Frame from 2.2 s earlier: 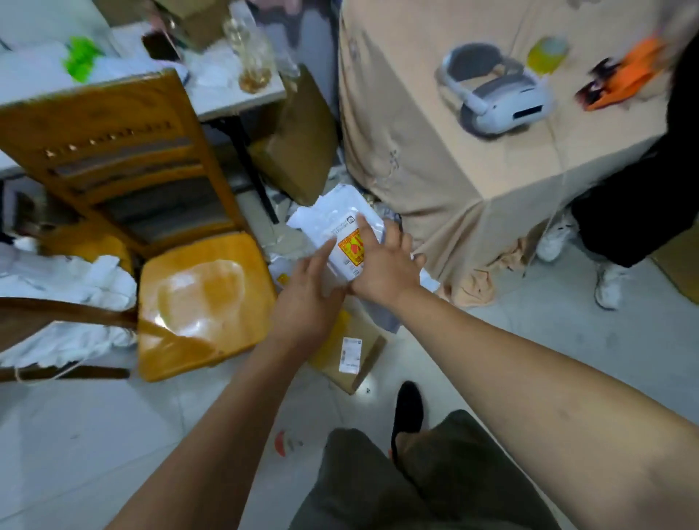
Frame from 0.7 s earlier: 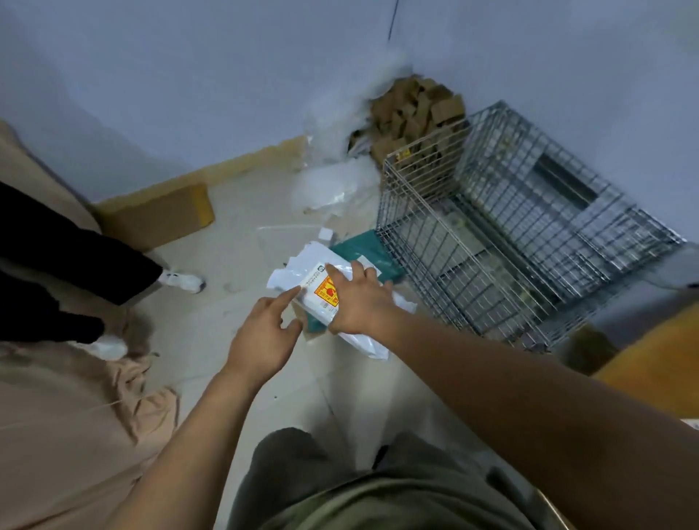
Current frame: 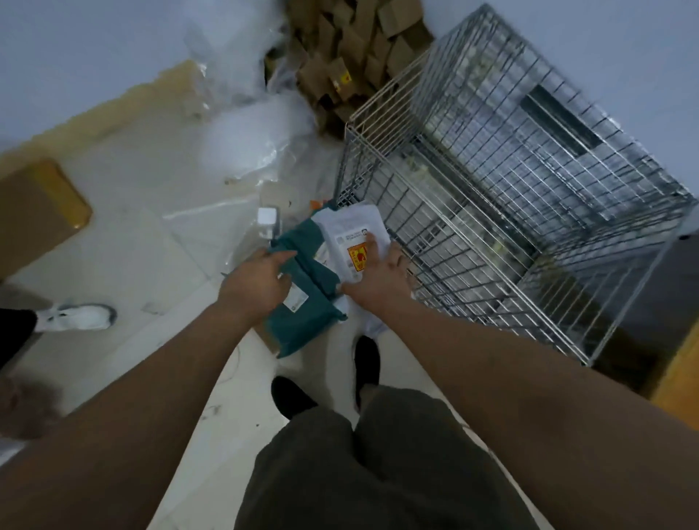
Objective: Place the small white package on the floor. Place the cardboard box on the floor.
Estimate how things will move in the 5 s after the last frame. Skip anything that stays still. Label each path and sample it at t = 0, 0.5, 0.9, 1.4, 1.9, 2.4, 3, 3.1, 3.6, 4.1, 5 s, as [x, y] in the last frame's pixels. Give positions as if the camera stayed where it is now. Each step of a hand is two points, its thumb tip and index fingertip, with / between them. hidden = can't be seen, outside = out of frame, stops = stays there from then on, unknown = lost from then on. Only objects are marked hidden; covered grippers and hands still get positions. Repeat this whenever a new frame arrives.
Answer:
white mailer with shipping label and yellow sticker: [356, 254] [312, 251] [313, 257] [320, 261] stops
left hand: [287, 272]/[293, 249] [292, 270]/[288, 259] [294, 274]/[291, 265] [208, 251]/[189, 229] outside outside outside outside outside outside outside
right hand: [336, 286]/[371, 234] [304, 269]/[317, 234] [302, 274]/[317, 238] [231, 253]/[207, 208] [69, 506]/[16, 494] outside outside outside outside outside outside

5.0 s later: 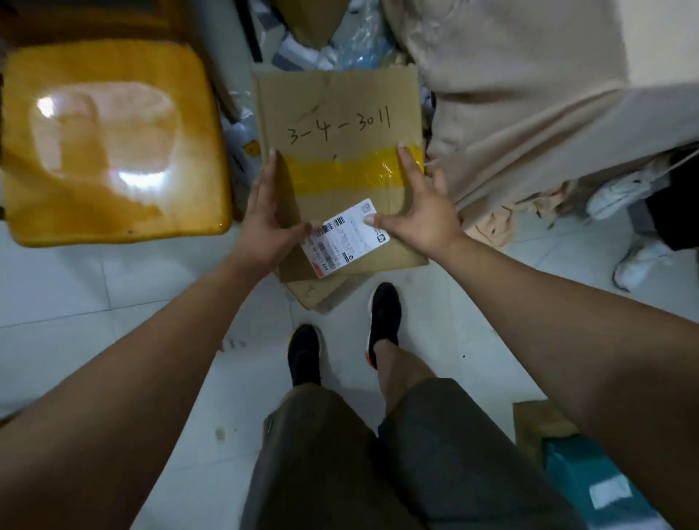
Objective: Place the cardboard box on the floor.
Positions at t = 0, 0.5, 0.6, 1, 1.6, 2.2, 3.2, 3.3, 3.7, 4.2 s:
cardboard box with yellow tape: [342, 173] [443, 161] [576, 216] outside outside outside [651, 511] [646, 506] outside outside
left hand: [317, 226]/[270, 151] [290, 217]/outside [352, 268]/outside unknown
right hand: [365, 218]/[405, 144] [493, 248]/[657, 110] [572, 331]/outside outside outside outside outside [636, 529]/outside outside outside

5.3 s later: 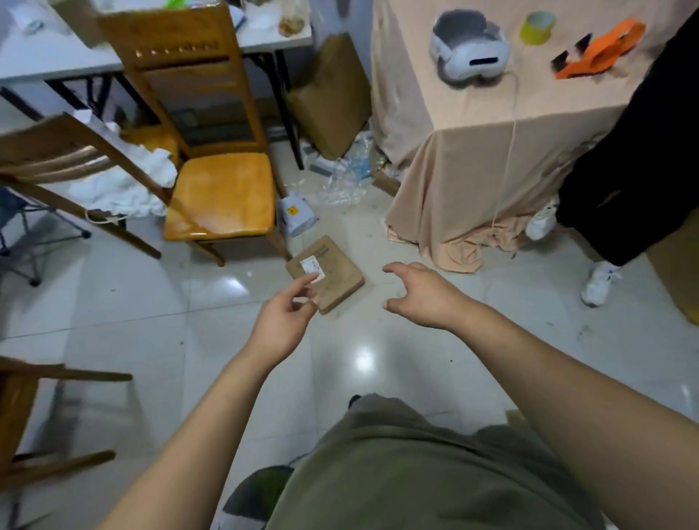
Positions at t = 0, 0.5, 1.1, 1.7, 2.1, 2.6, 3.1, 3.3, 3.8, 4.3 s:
cardboard box with printed noodle maker drawing: [325, 274] [325, 274] [325, 274] [324, 272] [329, 272] [334, 256] [322, 216] [319, 198] [372, 174] [527, 286]
left hand: [316, 295]/[320, 273] [280, 278]/[274, 258] [295, 286]/[289, 280] [318, 282]/[299, 271] [324, 279]/[296, 269] [321, 256]/[303, 254] [294, 208]/[289, 219] [284, 189]/[285, 202] [321, 136]/[318, 160] [504, 222]/[507, 202]
right hand: [385, 303]/[384, 267] [345, 257]/[338, 225] [350, 239]/[343, 224] [339, 269]/[337, 247] [338, 273]/[336, 246] [350, 257]/[346, 226] [344, 222]/[342, 186] [340, 202]/[348, 162] [413, 170]/[426, 173] [577, 352]/[597, 357]

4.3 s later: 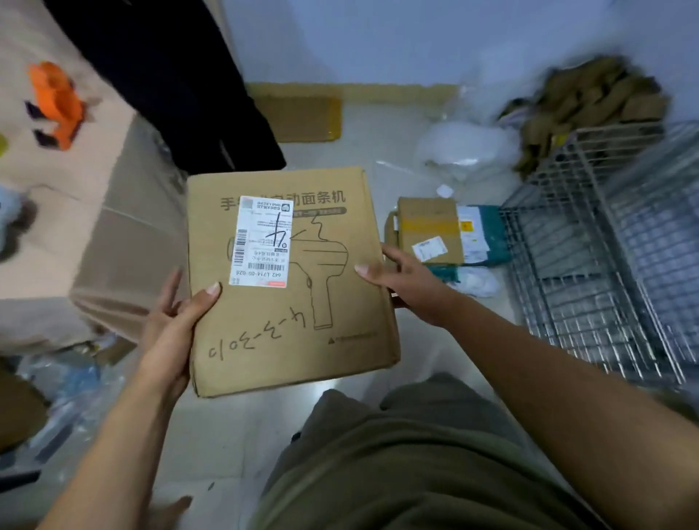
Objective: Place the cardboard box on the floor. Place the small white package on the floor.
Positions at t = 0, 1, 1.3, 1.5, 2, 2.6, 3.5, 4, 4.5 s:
cardboard box with printed noodle maker drawing: [291, 280] [467, 205] [445, 211] [436, 214] [433, 216] [436, 222] stops
left hand: [218, 292]/[196, 274] [433, 192]/[430, 187] [418, 201]/[414, 199] [411, 210]/[406, 207] [417, 215]/[396, 210] [400, 171]/[396, 165] [234, 446]/[219, 435] [67, 514]/outside outside
right hand: [358, 268]/[361, 248] [494, 209]/[495, 209] [463, 212]/[467, 215] [452, 211]/[458, 214] [450, 214]/[464, 206] [416, 189]/[406, 181] [268, 385]/[233, 383] [130, 431]/[78, 434] [21, 466]/outside

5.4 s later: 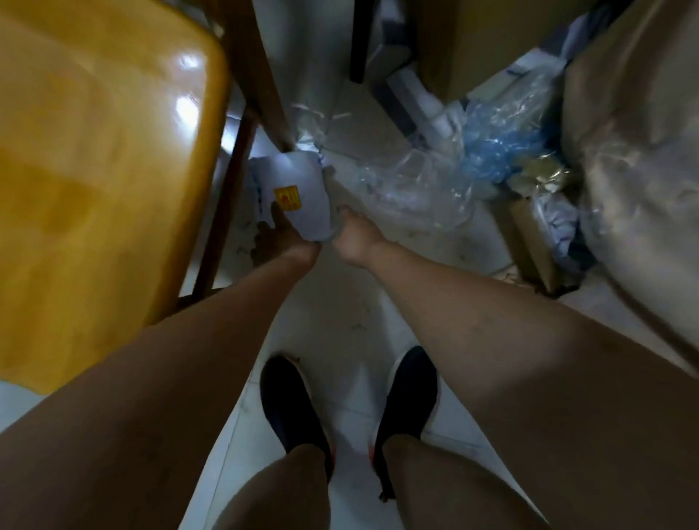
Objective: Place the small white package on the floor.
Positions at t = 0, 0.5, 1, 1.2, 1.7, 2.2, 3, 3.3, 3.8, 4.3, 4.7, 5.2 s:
small crumpled white package with yellow sticker: [292, 196] [296, 198] [329, 185] [309, 162] hidden hidden hidden hidden hidden outside outside outside
left hand: [319, 242]/[273, 209] [339, 235]/[281, 212] [344, 253]/[330, 212] [340, 349]/[303, 214] unknown
right hand: [327, 232]/[340, 214] [347, 233]/[361, 207] [396, 206]/[374, 212] [530, 149]/[434, 200] unknown

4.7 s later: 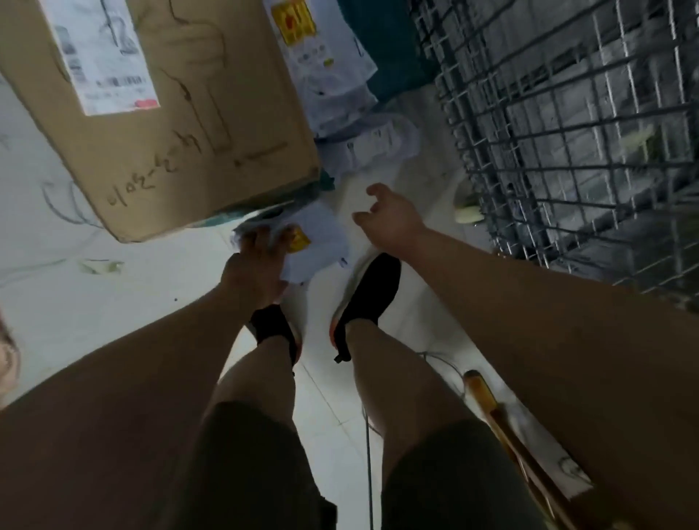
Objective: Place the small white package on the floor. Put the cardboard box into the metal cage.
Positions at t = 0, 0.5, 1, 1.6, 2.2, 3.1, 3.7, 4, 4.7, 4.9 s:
cardboard box with printed noodle maker drawing: [164, 87] [164, 87] [164, 87] [164, 87] [164, 87] [130, 54] [101, 23] outside hidden hidden
small crumpled white package with yellow sticker: [299, 240] [289, 225] [285, 229] [285, 229] [285, 229] [285, 229] hidden hidden hidden hidden
left hand: [286, 287]/[286, 225] [273, 256]/[273, 212] [245, 253]/[252, 209] unknown
right hand: [356, 215]/[372, 192] [343, 208]/[355, 187] [329, 167]/[346, 133] unknown

